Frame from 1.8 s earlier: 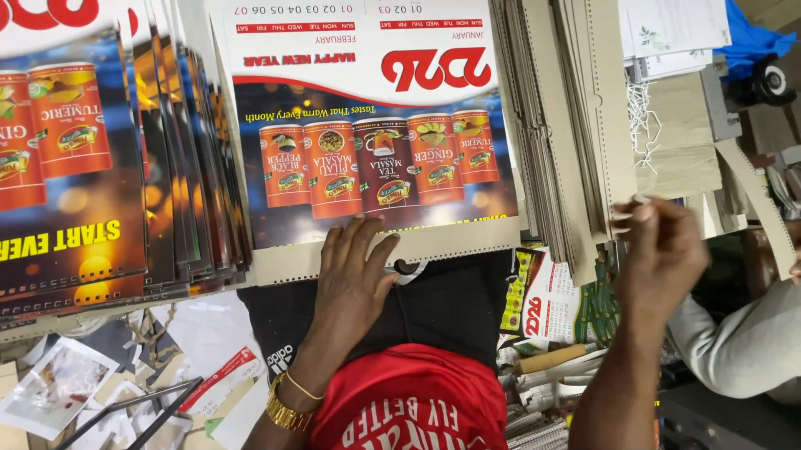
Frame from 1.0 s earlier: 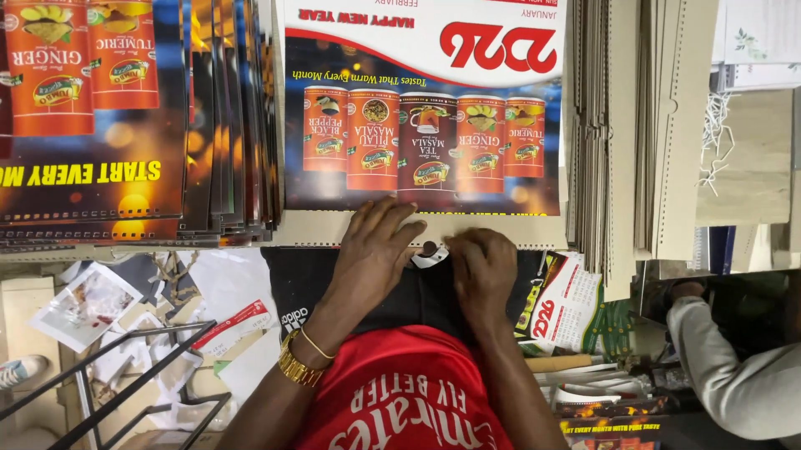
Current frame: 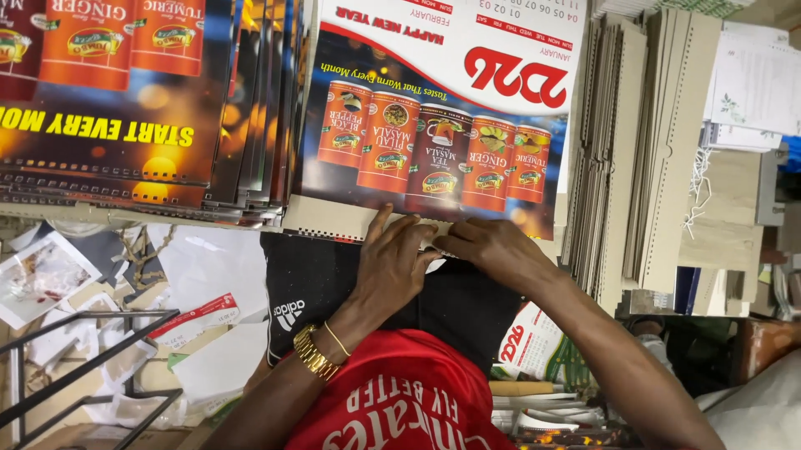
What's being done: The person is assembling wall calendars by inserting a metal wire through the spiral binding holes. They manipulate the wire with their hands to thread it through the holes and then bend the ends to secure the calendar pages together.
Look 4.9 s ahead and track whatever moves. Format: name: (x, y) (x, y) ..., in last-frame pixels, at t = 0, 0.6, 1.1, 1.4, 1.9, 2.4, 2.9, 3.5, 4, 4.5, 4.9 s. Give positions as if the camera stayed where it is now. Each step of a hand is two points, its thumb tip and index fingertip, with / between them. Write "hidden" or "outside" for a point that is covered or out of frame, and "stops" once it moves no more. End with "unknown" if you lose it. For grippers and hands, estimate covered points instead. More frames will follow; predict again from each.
white binding wire: hidden hidden hidden (480, 258) (489, 251) (523, 263) (472, 264) (544, 271) (502, 282) (558, 262) (522, 279)
left hand: (442, 253)/(433, 231) (434, 251)/(430, 226) (423, 239)/(435, 224) (429, 238)/(439, 223) (437, 242)/(452, 227) (446, 242)/(465, 227) (457, 254)/(476, 229) (477, 245)/(496, 222) (484, 258)/(503, 228) (503, 253)/(520, 224) (505, 255)/(524, 225)
right hand: (449, 244)/(445, 247) (441, 246)/(450, 247) (520, 209)/(521, 205) (442, 259)/(439, 239) (452, 268)/(448, 260) (647, 321)/(643, 333) (465, 279)/(454, 283) (660, 331)/(666, 323) (488, 286)/(498, 294) (667, 309)/(630, 307) (504, 293)/(526, 292)

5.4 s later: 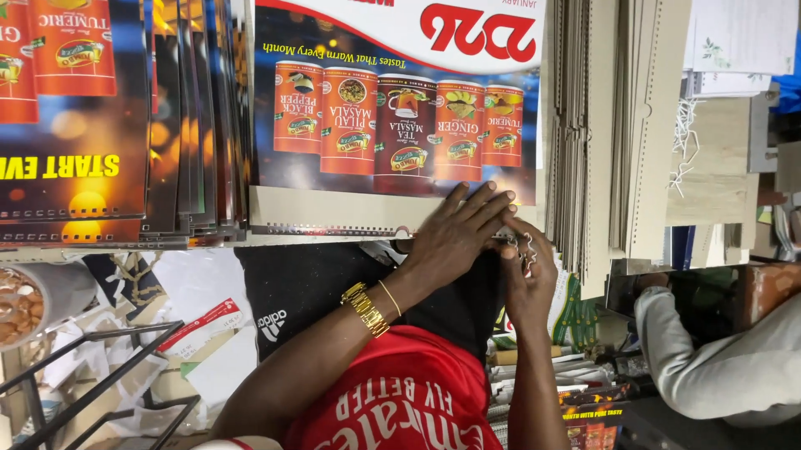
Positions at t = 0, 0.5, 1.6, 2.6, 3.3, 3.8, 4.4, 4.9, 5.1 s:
white binding wire: (527, 254) (768, 391) (409, 322) (435, 294) (412, 263) (413, 285) (414, 284) (426, 267) (412, 257)
left hand: (497, 243)/(512, 210) (491, 238)/(514, 208) (441, 254)/(437, 280) (447, 324)/(450, 261) (420, 267)/(426, 266) (418, 268)/(427, 269) (422, 270)/(420, 246) (421, 285)/(407, 248) (408, 296)/(414, 264)
right hand: (508, 248)/(511, 258) (781, 411)/(721, 394) (415, 273)/(391, 273) (431, 278)/(423, 283) (426, 294)/(427, 278) (396, 303)/(412, 252) (405, 278)/(406, 261) (415, 269)/(416, 260) (405, 261)/(410, 256)

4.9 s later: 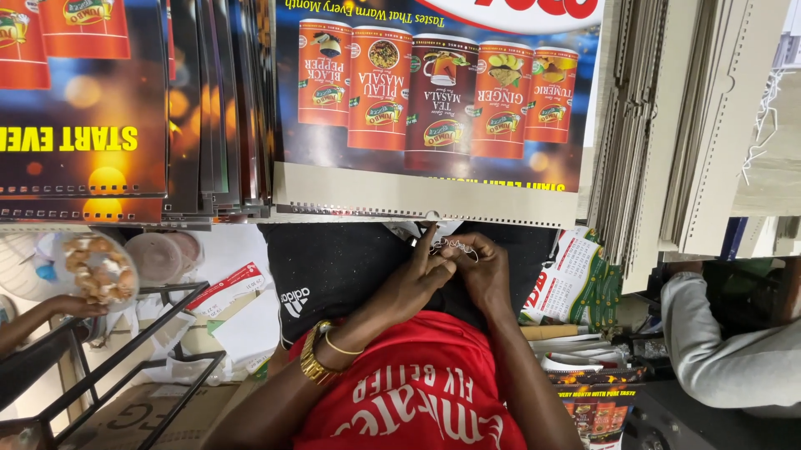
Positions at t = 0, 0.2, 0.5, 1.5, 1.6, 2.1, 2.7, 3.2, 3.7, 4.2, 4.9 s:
white binding wire: (456, 249) (440, 237) hidden hidden hidden hidden hidden hidden hidden hidden hidden
perforated cardboard strip: (425, 196) (425, 196) (425, 196) (562, 144) (674, 99) (744, 118) stops
2026 spice wall calendar: (437, 50) (437, 50) (437, 50) (437, 50) (437, 50) (437, 50) (441, 49) (444, 33) (437, 40) stops
left hand: (452, 270)/(436, 228) (439, 283)/(446, 247) (405, 227)/(409, 179) (416, 251)/(425, 230) (411, 243)/(424, 220) (384, 224)/(393, 190) (388, 220)/(390, 191) (560, 155)/(552, 103) (610, 128)/(548, 67) (593, 139)/(547, 63) (587, 135)/(555, 66)
right hand: (443, 250)/(444, 240) (433, 240)/(438, 235) (416, 215)/(423, 212) (562, 253)/(604, 217) (628, 213)/(672, 188) (499, 209)/(517, 186) (610, 218)/(566, 207) (595, 211)/(579, 239) (544, 223)/(551, 236) (547, 227)/(554, 239) (637, 195)/(630, 154)

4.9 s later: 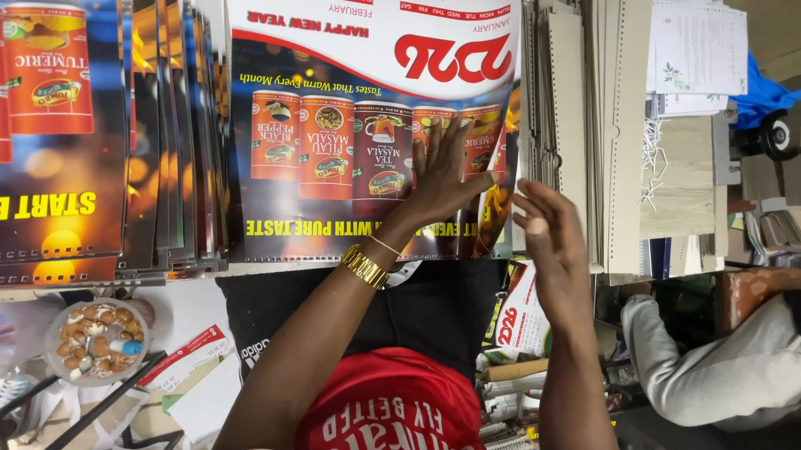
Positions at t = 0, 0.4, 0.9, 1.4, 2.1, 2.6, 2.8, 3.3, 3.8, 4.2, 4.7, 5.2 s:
2026 spice wall calendar: (373, 110) (372, 112) (377, 114) (381, 122) (381, 122) (381, 122) (381, 122) (381, 122) (377, 123) (389, 123) (394, 125) (384, 124)
left hand: (503, 178)/(473, 124) (507, 185)/(477, 131) (512, 173)/(479, 133) (493, 159)/(481, 127) (384, 170)/(376, 114) (383, 169)/(372, 117) (385, 168)/(374, 115) (385, 168)/(374, 114) (385, 171)/(374, 115) (455, 184)/(449, 144) (528, 192)/(489, 134) (521, 186)/(486, 136)
right hand: (535, 224)/(530, 191) (497, 218)/(523, 181) (509, 202)/(510, 187) (491, 262)/(480, 263) (431, 270)/(420, 271) (406, 277)/(394, 276) (379, 284)/(376, 278) (278, 295)/(264, 280) (474, 269)/(459, 268) (519, 253)/(510, 258) (504, 261)/(503, 260) (554, 266)/(579, 243)

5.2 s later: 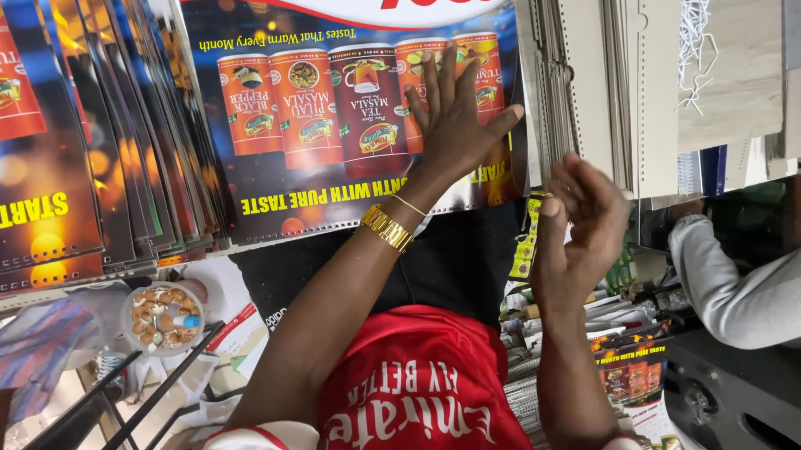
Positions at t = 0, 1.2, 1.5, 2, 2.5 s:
left hand: (521, 110)/(476, 56) (497, 87)/(476, 49) (387, 184)/(380, 104) (319, 216)/(327, 186) (300, 214)/(311, 181)
right hand: (551, 199)/(582, 167) (431, 227)/(436, 238) (418, 239)/(423, 236) (397, 221)/(401, 210) (451, 186)/(446, 187)

